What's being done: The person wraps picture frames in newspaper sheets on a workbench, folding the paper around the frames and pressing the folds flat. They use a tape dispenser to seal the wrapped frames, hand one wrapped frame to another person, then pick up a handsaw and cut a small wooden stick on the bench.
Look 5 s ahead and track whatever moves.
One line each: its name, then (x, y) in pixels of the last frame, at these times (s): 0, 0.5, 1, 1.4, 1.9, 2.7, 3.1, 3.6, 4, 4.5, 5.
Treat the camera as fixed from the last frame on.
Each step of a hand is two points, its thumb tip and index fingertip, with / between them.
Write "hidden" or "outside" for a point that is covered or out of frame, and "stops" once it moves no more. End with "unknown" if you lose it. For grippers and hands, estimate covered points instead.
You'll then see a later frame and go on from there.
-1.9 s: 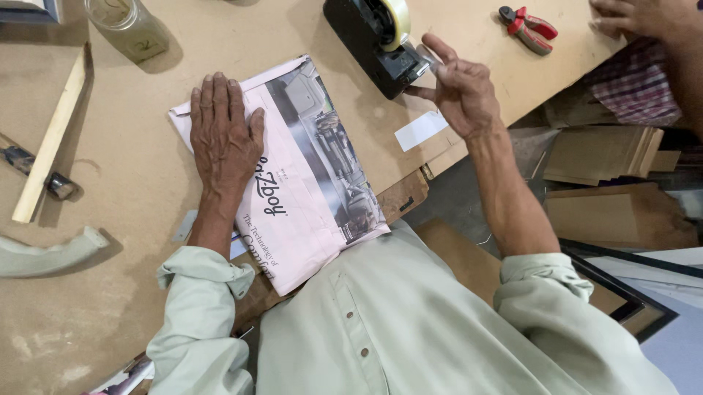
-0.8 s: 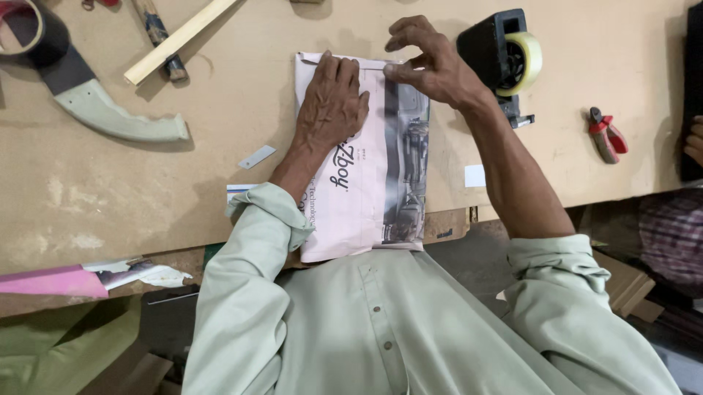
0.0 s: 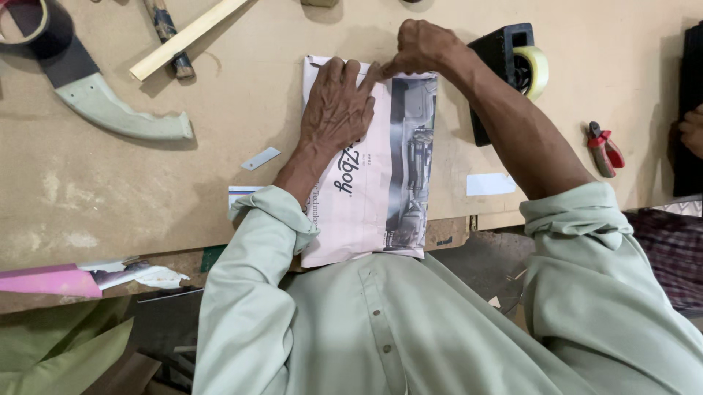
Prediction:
newspaper-wrapped picture frame: (368, 162) (365, 162) (361, 163) (332, 146) (345, 146) (366, 171) (367, 170) (377, 170) (386, 177) (377, 178) (375, 178)
left hand: (372, 101)/(370, 66) (366, 99)/(358, 63) (347, 164)/(321, 140) (348, 212)/(341, 210) (299, 158)/(261, 123) (356, 123)/(360, 85) (355, 104)/(355, 91) (381, 92)/(371, 90) (386, 101)/(386, 98) (326, 86)/(318, 71) (317, 92)/(318, 90)
right hand: (375, 79)/(405, 73) (416, 77)/(437, 76) (407, 168)/(437, 141) (303, 114)/(295, 74) (407, 174)/(432, 148) (371, 122)/(366, 89) (369, 108)/(364, 86) (384, 90)/(387, 91) (398, 95)/(406, 101) (383, 93)/(385, 97) (390, 99)/(395, 85)

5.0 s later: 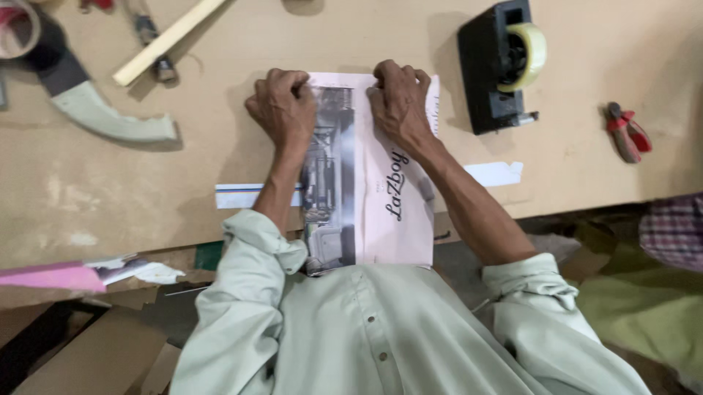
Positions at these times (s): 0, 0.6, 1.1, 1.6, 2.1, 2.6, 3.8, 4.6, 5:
strip of clear tape: hidden hidden hidden hidden hidden hidden (524, 113) (450, 135) (369, 66)
left hand: (305, 86)/(306, 84) (303, 90)/(312, 86) (308, 92)/(313, 86) (309, 91)/(318, 76) (309, 85)/(312, 86) (314, 84)/(323, 85) (327, 111)/(347, 80) (336, 105)/(348, 80) (339, 108)/(345, 87)
right hand: (380, 89)/(385, 74) (433, 93)/(432, 86) (429, 93)/(423, 70) (431, 91)/(414, 70) (436, 84)/(409, 69) (410, 97)/(402, 84) (544, 111)/(535, 115) (455, 136)/(454, 114) (368, 77)/(374, 50)

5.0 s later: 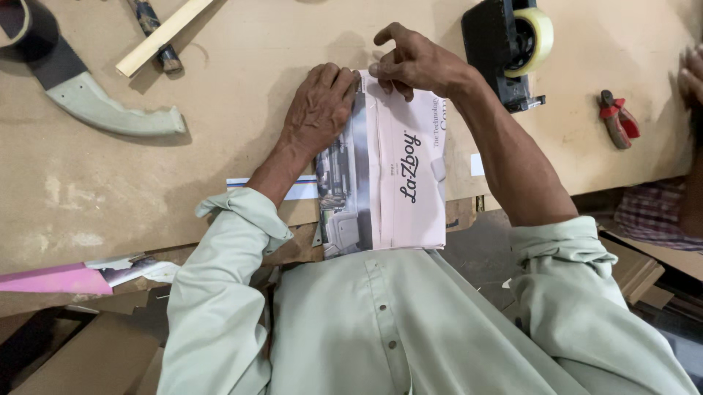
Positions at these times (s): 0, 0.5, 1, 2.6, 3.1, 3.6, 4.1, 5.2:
newspaper-wrapped picture frame: (380, 165) (382, 165) (381, 164) hidden (593, 312) outside outside outside
strip of clear tape: (376, 57) (377, 76) hidden hidden hidden hidden hidden hidden
left hand: (346, 99)/(352, 79) (348, 98)/(364, 71) (341, 95)/(352, 73) unknown
right hand: (376, 68)/(380, 41) (375, 82)/(409, 55) (381, 82)/(409, 60) (407, 222)/(420, 180) (653, 351)/(673, 311) outside outside outside

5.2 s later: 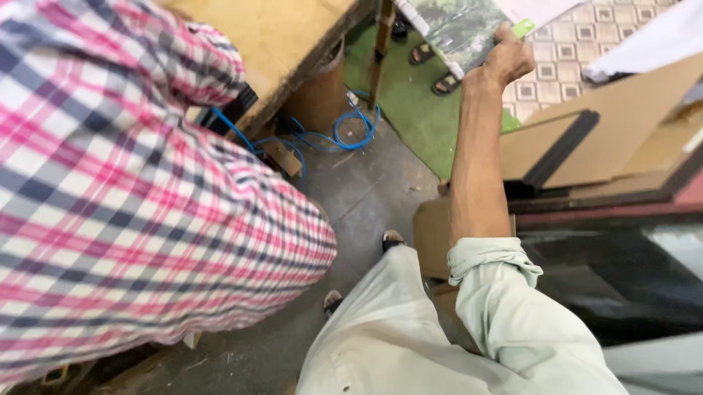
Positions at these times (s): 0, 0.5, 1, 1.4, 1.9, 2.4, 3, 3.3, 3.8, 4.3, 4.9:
newspaper-wrapped picture frame: (483, 24) outside hidden hidden hidden hidden hidden hidden hidden hidden hidden
right hand: (504, 18)/(507, 21) outside outside (377, 289)/(362, 290) outside outside outside outside outside outside outside

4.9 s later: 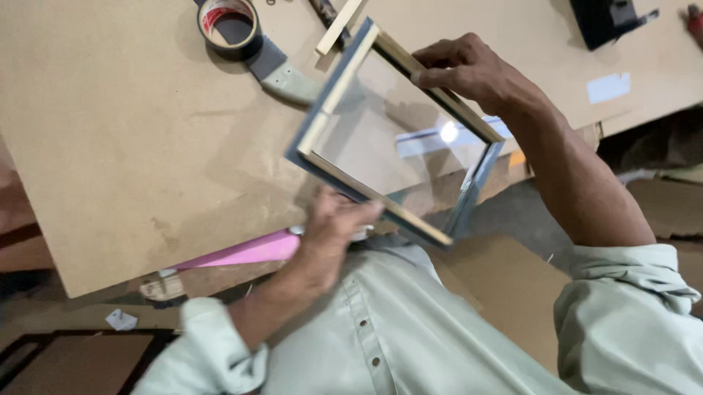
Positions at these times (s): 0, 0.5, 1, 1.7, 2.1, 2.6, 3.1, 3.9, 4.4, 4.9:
blue-grey picture frame with glass: (395, 134) (453, 87) (453, 87) (453, 87) (453, 87) (447, 88) (447, 90) (415, 105) (429, 98) (446, 91)
pointed wooden stick: (341, 24) (348, 5) (368, 82) (360, 201) (528, 159) (570, 101) (591, 145) (526, 95) (532, 109) (539, 124)
left hand: (371, 205)/(365, 186) (459, 169)/(461, 170) (306, 82)/(321, 100) (321, 163)/(327, 191) (419, 232)/(418, 236) (491, 65)/(511, 25) (503, 153)/(520, 116) (478, 62)/(475, 51) unknown
right hand: (415, 87)/(416, 61) (379, 10)/outside (384, 88)/(376, 70) (377, 204)/(374, 185) (513, 163)/(516, 147) (545, 90)/(551, 80) (575, 152)/(583, 143) (513, 102)/(516, 88) (528, 117)/(547, 93) (512, 173)/(532, 152)

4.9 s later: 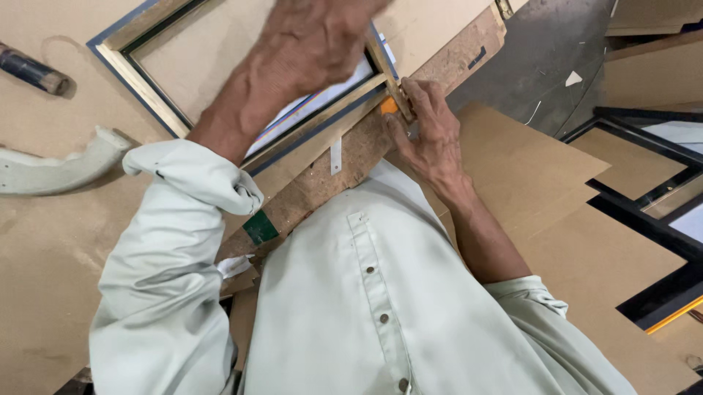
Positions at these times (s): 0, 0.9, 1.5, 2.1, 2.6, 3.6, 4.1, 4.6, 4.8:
pointed wooden stick: (382, 60) (393, 62) (416, 5) (231, 63) outside outside outside outside outside
red-handled screwdriver: outside outside outside outside outside outside outside outside (34, 246)
left hand: (352, 31)/(362, 28) (371, 51)/(377, 47) (436, 44)/(436, 29) (323, 83)/(296, 91) (49, 274)/(36, 279) outside outside outside outside
right hand: (392, 117)/(406, 83) (399, 82)/(403, 78) (453, 71)/(464, 63) (350, 70)/(347, 63) (76, 180)/(34, 120) (64, 191)/(44, 172) outside (12, 56)/outside (106, 261)/(91, 250)

